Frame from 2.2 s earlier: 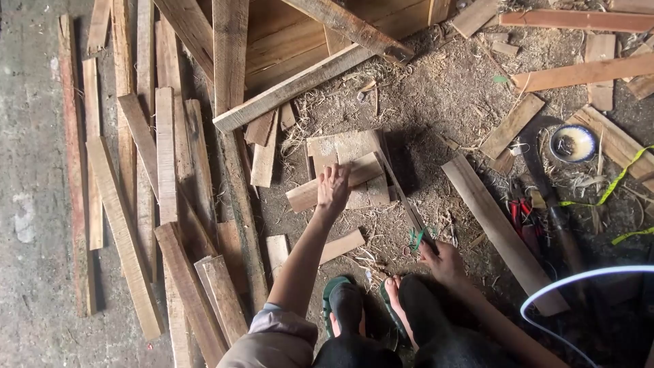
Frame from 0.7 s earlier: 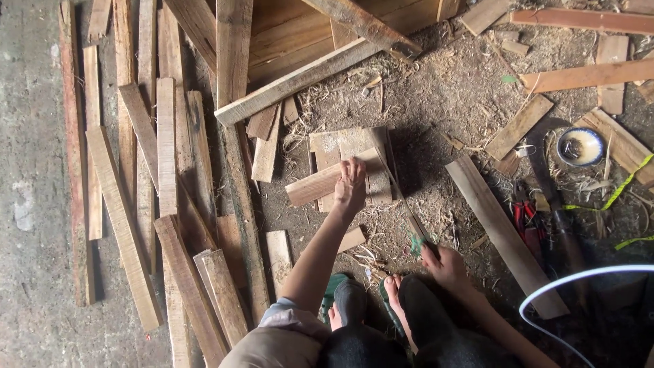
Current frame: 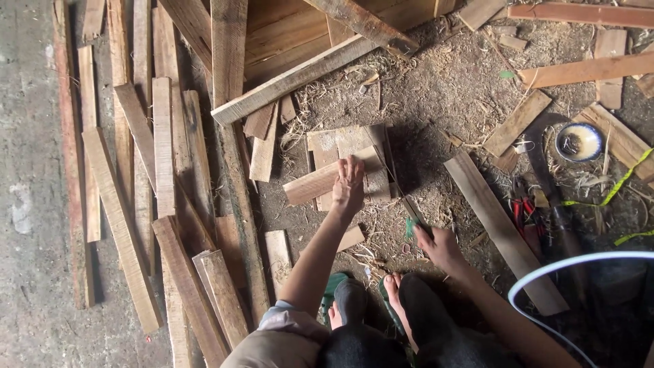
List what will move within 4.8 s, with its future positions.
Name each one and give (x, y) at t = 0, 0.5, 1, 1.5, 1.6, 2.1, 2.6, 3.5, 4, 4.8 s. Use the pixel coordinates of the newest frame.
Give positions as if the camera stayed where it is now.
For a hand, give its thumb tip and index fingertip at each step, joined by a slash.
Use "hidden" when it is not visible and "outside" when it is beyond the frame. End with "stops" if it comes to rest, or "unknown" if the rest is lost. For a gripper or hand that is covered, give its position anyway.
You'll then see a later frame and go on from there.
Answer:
hand saw with wooden handle: (398, 188) (405, 203) (403, 197) (396, 185) (400, 193) (400, 189) (405, 187) (402, 203) (400, 201) (398, 192)
right hand: (413, 227)/(417, 248) (423, 249)/(427, 267) (427, 235)/(423, 259) (416, 221)/(417, 245) (421, 233)/(421, 256) (419, 227)/(419, 250) (425, 227)/(421, 251) (421, 248)/(421, 269) (419, 243)/(417, 265) (417, 231)/(415, 253)

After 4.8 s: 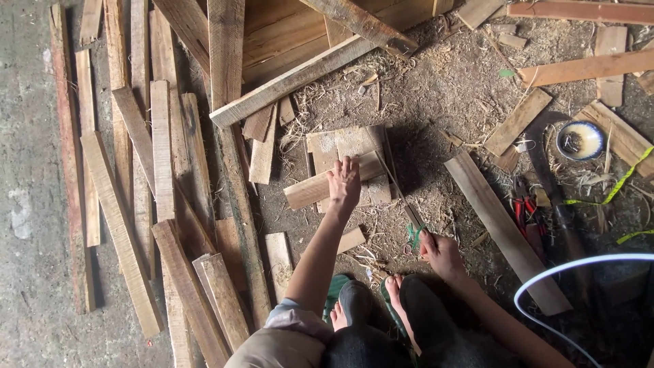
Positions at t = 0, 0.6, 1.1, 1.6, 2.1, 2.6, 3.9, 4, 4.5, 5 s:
short wooden plank: (333, 180) (334, 179) (332, 181) (332, 181) (334, 181) (332, 181) (333, 180) (334, 179) (332, 182) (346, 199)
hand saw with wooden handle: (400, 193) (400, 187) (410, 208) (413, 208) (410, 205) (405, 200) (405, 196) (405, 196) (413, 193) (409, 184)
left hand: (353, 180)/(355, 170) (353, 184)/(359, 173) (349, 185)/(354, 158) (347, 185)/(356, 155) (354, 186)/(356, 154) (352, 181)/(356, 167) (354, 180)/(358, 164) (356, 181)/(359, 164) (357, 187)/(356, 166) (369, 203)/(359, 190)
right hand: (419, 233)/(417, 254) (420, 222)/(417, 246) (436, 255)/(435, 274) (438, 261)/(449, 263) (435, 255)/(439, 237) (433, 254)/(429, 223) (429, 247)/(421, 218) (428, 246)/(420, 218) (434, 247)/(432, 220) (443, 263)/(434, 233)

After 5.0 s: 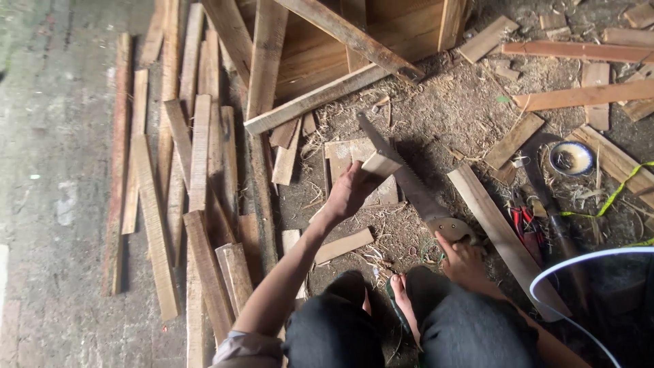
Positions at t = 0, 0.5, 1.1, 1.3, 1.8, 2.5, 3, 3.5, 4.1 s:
short wooden plank: (358, 184) (357, 206) (326, 184) (327, 186) (312, 187) (286, 180) (292, 179) (306, 173) (338, 134)
hand saw with wooden handle: (414, 187) (413, 217) stops
left hand: (377, 188)/(369, 177) (382, 219)/(364, 201) (348, 188)/(335, 171) (348, 191)/(338, 175) (322, 167)/(337, 141) (317, 184)/(298, 123) (321, 182)/(297, 119) (331, 184)/(310, 123) (314, 163)/(253, 104)
right hand: (444, 260)/(436, 231) (422, 139)/(394, 138) (369, 142)/(373, 147) (370, 142)/(372, 145) (340, 167)/(359, 103) (382, 135)/(379, 127) (392, 122)/(379, 135) (385, 127)/(376, 136) (439, 98)/(422, 110)

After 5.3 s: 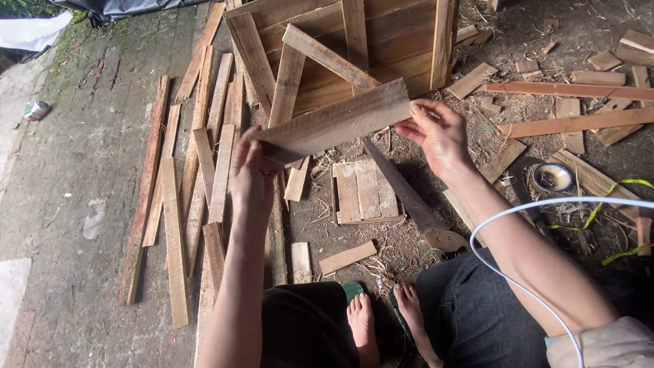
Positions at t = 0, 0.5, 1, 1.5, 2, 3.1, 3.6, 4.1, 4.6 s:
short wooden plank: (333, 123) (322, 135) (321, 134) (323, 130) (353, 123) (354, 138) (349, 144) (354, 138) (363, 135)
left hand: (253, 143)/(255, 129) (241, 145)/(244, 131) (238, 147)/(241, 132) (239, 146)/(241, 131) (294, 160)/(287, 138) (295, 174)/(290, 157) (288, 172)/(284, 154) (279, 146)/(290, 142) (286, 146)/(299, 137)
right hand: (414, 108)/(414, 103) (402, 121)/(402, 119) (400, 122)/(397, 121) (400, 120)/(400, 118) (409, 107)/(404, 114) (441, 89)/(398, 85) (411, 102)/(392, 103) (426, 106)/(411, 105) (436, 115)/(419, 112)

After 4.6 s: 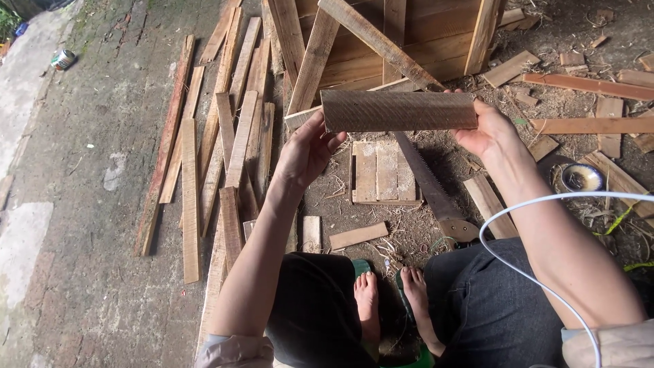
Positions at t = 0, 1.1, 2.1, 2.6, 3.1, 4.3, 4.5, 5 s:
short wooden plank: (399, 110) (365, 181) (372, 177) stops
hand saw with wooden handle: (432, 191) (434, 193) (437, 189) (439, 192) (435, 173) stops
left hand: (319, 114)/(333, 105) (326, 183)/(325, 184) (399, 198)/(398, 177) (383, 190)/(387, 169) (394, 187)/(400, 170) (393, 198)/(405, 176) stops
right hand: (477, 98)/(460, 93) (459, 269)/(471, 254) (457, 255)/(461, 265) (455, 258)/(457, 252) (447, 224)/(449, 200) stops

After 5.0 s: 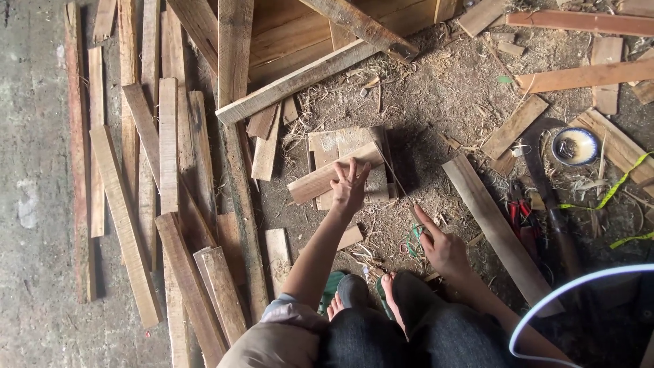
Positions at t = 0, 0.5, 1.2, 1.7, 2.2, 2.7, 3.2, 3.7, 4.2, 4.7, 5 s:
hand saw with wooden handle: (402, 188) (400, 190) (394, 185) (391, 185) (398, 196) (400, 196) (394, 185) (393, 187) (390, 182) (391, 181) (403, 206)
right hand: (425, 233)/(417, 207) (423, 237)/(417, 211) (413, 227)/(406, 200) (412, 229)/(405, 204) (418, 244)/(412, 219) (424, 245)/(416, 219) (416, 228)/(408, 203) (414, 234)/(406, 207) (407, 224)/(400, 198) (408, 226)/(401, 200) (422, 257)/(415, 229)

